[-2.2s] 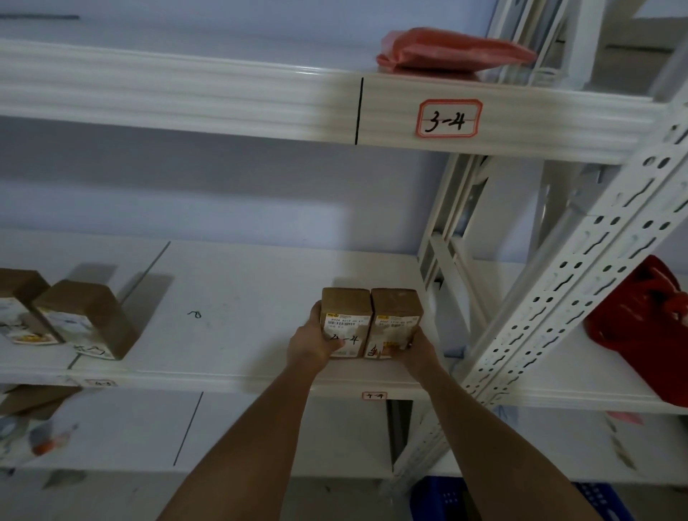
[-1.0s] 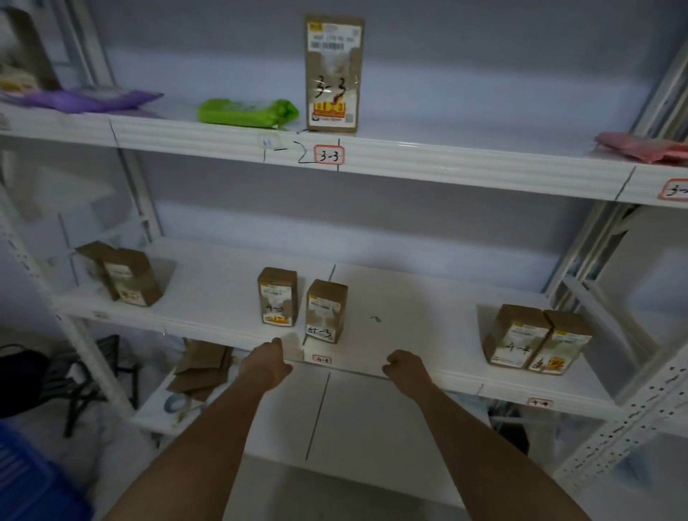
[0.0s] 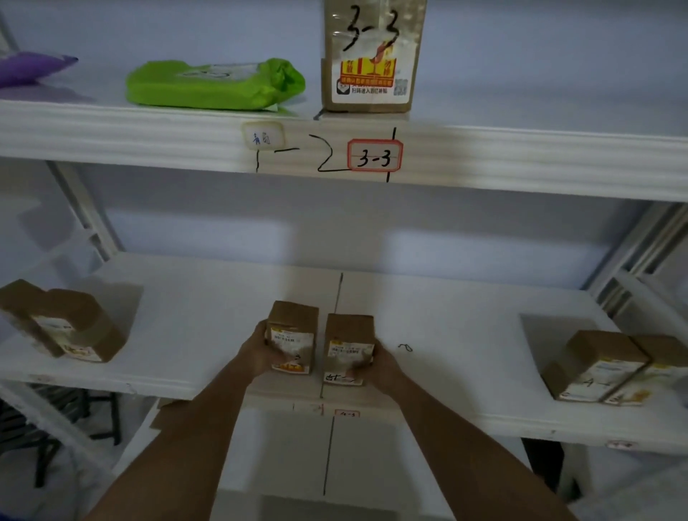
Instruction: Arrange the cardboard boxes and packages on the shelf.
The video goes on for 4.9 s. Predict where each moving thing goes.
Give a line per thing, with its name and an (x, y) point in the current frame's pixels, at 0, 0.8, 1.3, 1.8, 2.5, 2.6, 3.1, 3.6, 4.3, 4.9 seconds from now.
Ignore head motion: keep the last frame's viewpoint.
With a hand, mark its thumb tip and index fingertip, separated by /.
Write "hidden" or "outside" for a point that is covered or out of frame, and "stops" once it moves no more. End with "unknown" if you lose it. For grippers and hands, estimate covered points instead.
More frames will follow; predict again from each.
small cardboard box marked 4-3: (291, 337) (317, 349) (324, 341) stops
small cardboard box marked 4-3: (348, 349) (365, 352) (371, 345) (370, 345) (353, 341) stops
small cardboard box marked 4-2: (24, 315) (24, 315) (24, 315) (24, 315) (24, 315) (24, 315) (24, 315) (30, 315) (40, 316) (31, 311)
small cardboard box marked 4-2: (79, 325) (79, 325) (79, 325) (79, 325) (79, 325) (79, 325) (79, 325) (79, 325) (93, 323) (85, 317)
left hand: (291, 361)/(272, 330) (311, 370)/(298, 340) (319, 359)/(306, 328) (319, 355)/(305, 324) (100, 416)/(82, 395) (60, 421)/(47, 400) outside (27, 333)/(6, 305) (22, 333)/(27, 308) (20, 325)/(7, 314)
right hand: (346, 383)/(359, 350) (364, 381)/(376, 357) (369, 370)/(383, 351) (368, 373)/(382, 355) (268, 409)/(294, 414) (229, 413)/(253, 418) (91, 362)/(139, 341) (65, 357)/(114, 322) (88, 349)/(115, 325) (80, 344)/(106, 313)

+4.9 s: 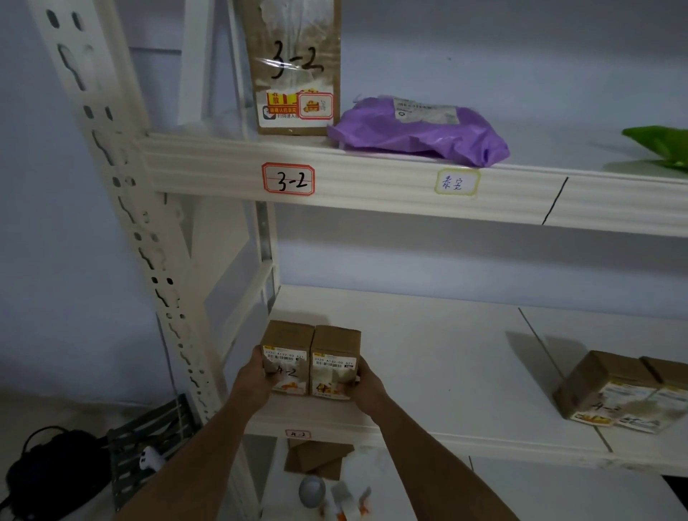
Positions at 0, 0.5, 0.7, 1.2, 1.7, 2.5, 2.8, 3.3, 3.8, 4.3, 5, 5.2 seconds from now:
small cardboard box marked 4-2: (287, 358) (283, 356) (285, 343) (285, 343) (285, 343) (285, 343) (285, 343) (285, 343) (285, 343) (285, 343) (285, 343) hidden
small cardboard box marked 4-2: (334, 363) (331, 360) (333, 347) stops
cardboard box marked 3-2: (295, 59) (295, 59) (295, 59) (295, 59) (295, 59) (297, 57) (292, 59) (276, 61) (274, 65) (269, 63) (243, 54) (243, 54)
purple mailer bag: (419, 130) (419, 130) (419, 130) (419, 130) (419, 130) (391, 130) (385, 131) (365, 125) (363, 126) (356, 124) (338, 121) (338, 121)
left hand: (280, 374)/(269, 361) (276, 385)/(257, 360) (266, 393)/(246, 368) (272, 357)/(256, 330) (274, 156)/(261, 149) (281, 116)/(261, 84) (291, 119)/(282, 79) (265, 113)/(267, 82) (265, 107)/(270, 80) (263, 92)/(228, 59) (542, 76)/(500, 49) (687, 85)/(640, 52)
right hand: (341, 393)/(346, 357) (337, 393)/(364, 371) (341, 395)/(365, 380) (357, 358)/(389, 337) (415, 191)/(405, 212) (376, 134)/(395, 133) (369, 134)/(385, 131) (355, 121)/(360, 115) (337, 119)/(356, 114) (362, 98)/(379, 104) outside outside

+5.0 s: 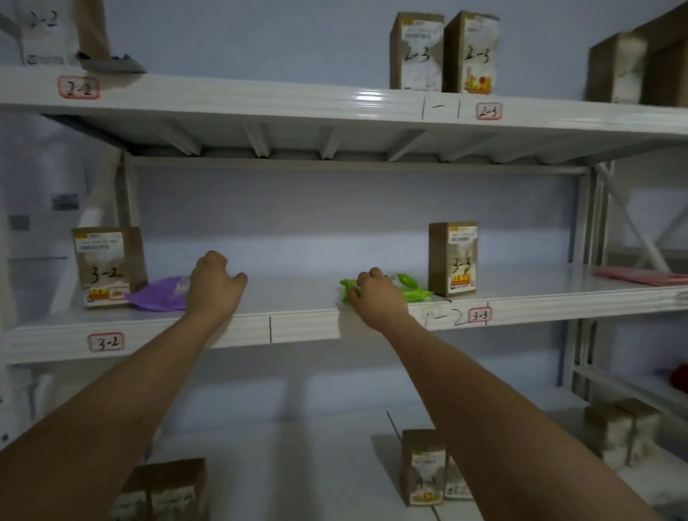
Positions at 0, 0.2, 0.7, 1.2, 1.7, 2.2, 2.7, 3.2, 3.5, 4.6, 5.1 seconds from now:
green mailer bag: (396, 287) (396, 287) (384, 289) (392, 288) (397, 287) (396, 287) (406, 287) (403, 287) (415, 285) (379, 292) (379, 292)
pink mailer bag: (642, 276) (642, 276) (642, 276) (642, 276) (642, 276) (642, 276) (642, 276) (642, 276) (642, 276) (641, 272) (620, 269)
left hand: (239, 275)/(222, 264) (307, 271)/(290, 258) (384, 286)/(371, 269) (395, 288)/(381, 283) (405, 287)/(389, 281) (415, 287)/(391, 282) (421, 286)/(404, 279) (428, 286)/(402, 278) (448, 283)/(432, 273) (652, 268)/(628, 260) (663, 280)/(652, 287)
right hand: (352, 284)/(362, 281) (402, 281)/(409, 276) (471, 266)/(493, 248) (446, 282)/(455, 277) (449, 281)/(452, 280) (448, 282)/(454, 282) (461, 282)/(468, 285) (463, 281)/(474, 285) (493, 278)/(494, 276) outside (652, 279)/(652, 286)

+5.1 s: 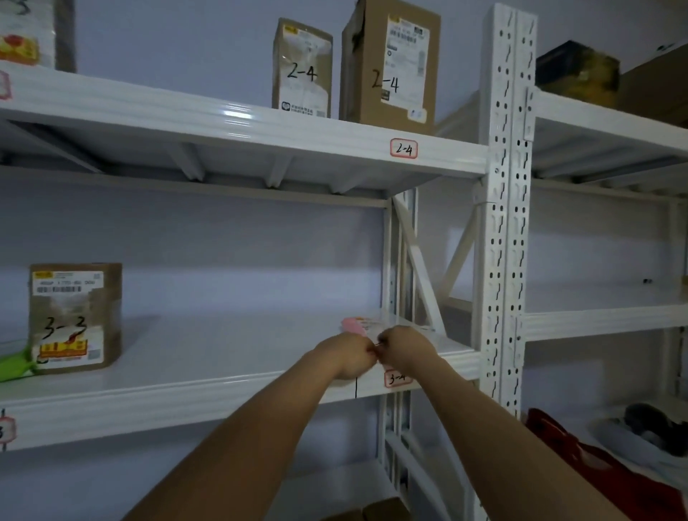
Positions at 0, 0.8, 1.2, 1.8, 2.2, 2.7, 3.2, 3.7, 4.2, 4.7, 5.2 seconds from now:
small cardboard box marked 2-4: (302, 69) (302, 69) (302, 69) (302, 69) (302, 69) (310, 73) (319, 77) (315, 79) (315, 79) stops
large cardboard box marked 2-4: (390, 67) (390, 67) (390, 67) (390, 67) (390, 67) (391, 67) (387, 70) (381, 75) (382, 75) (359, 62) (359, 62)
left hand: (373, 352)/(374, 358) (363, 341)/(356, 338) (367, 341)/(361, 341) (372, 221)/(365, 225) (291, 34)/(266, 17) (312, 109)/(288, 106) (321, 119)/(298, 114) (316, 122)/(296, 111) (307, 107)/(285, 96) outside outside
right hand: (377, 347)/(384, 355) (372, 337)/(373, 330) (373, 340)/(373, 339) (381, 250)/(394, 267) (433, 86)/(453, 79) (399, 96)/(415, 111) (387, 106)/(406, 112) (377, 116)/(391, 116) (384, 108)/(399, 110) (349, 69)/(358, 84) (53, 26)/(107, 19)

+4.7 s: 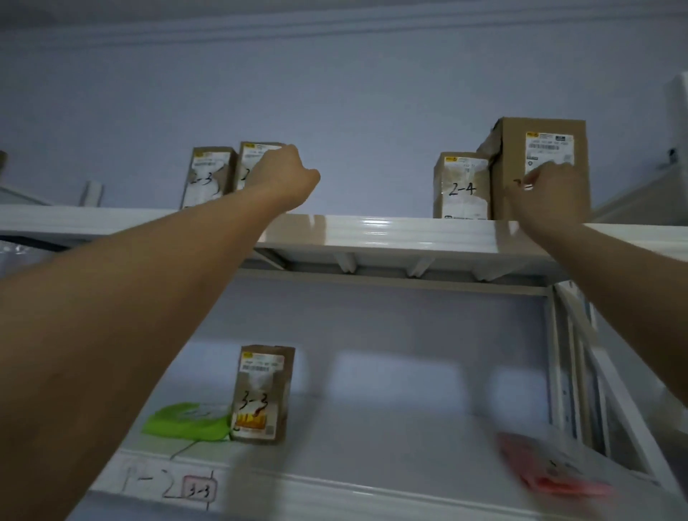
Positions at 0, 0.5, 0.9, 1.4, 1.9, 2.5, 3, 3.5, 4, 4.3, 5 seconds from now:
cardboard box marked 2-3, white label: (209, 177) (209, 177) (215, 179) (222, 178) (246, 183) (254, 183) (261, 186) stops
cardboard box marked 2-3, yellow and red print: (256, 163) (256, 163) (270, 177) (272, 177) (299, 181) (309, 181) (315, 186) (315, 186) (315, 186) hidden hidden
left hand: (310, 168)/(298, 169) (149, 208)/(127, 196) (199, 195)/(177, 186) (219, 209)/(206, 206) (220, 221)/(220, 218) (220, 210)/(218, 202) (147, 189)/(149, 184) outside outside outside outside
right hand: (510, 177)/(518, 187) (288, 189)/(316, 176) (257, 196)/(281, 200) (245, 206)/(263, 211) (271, 214)/(294, 216) (274, 203)/(297, 203) (235, 182)/(235, 186) (95, 209)/(112, 204) outside/(21, 187) outside outside

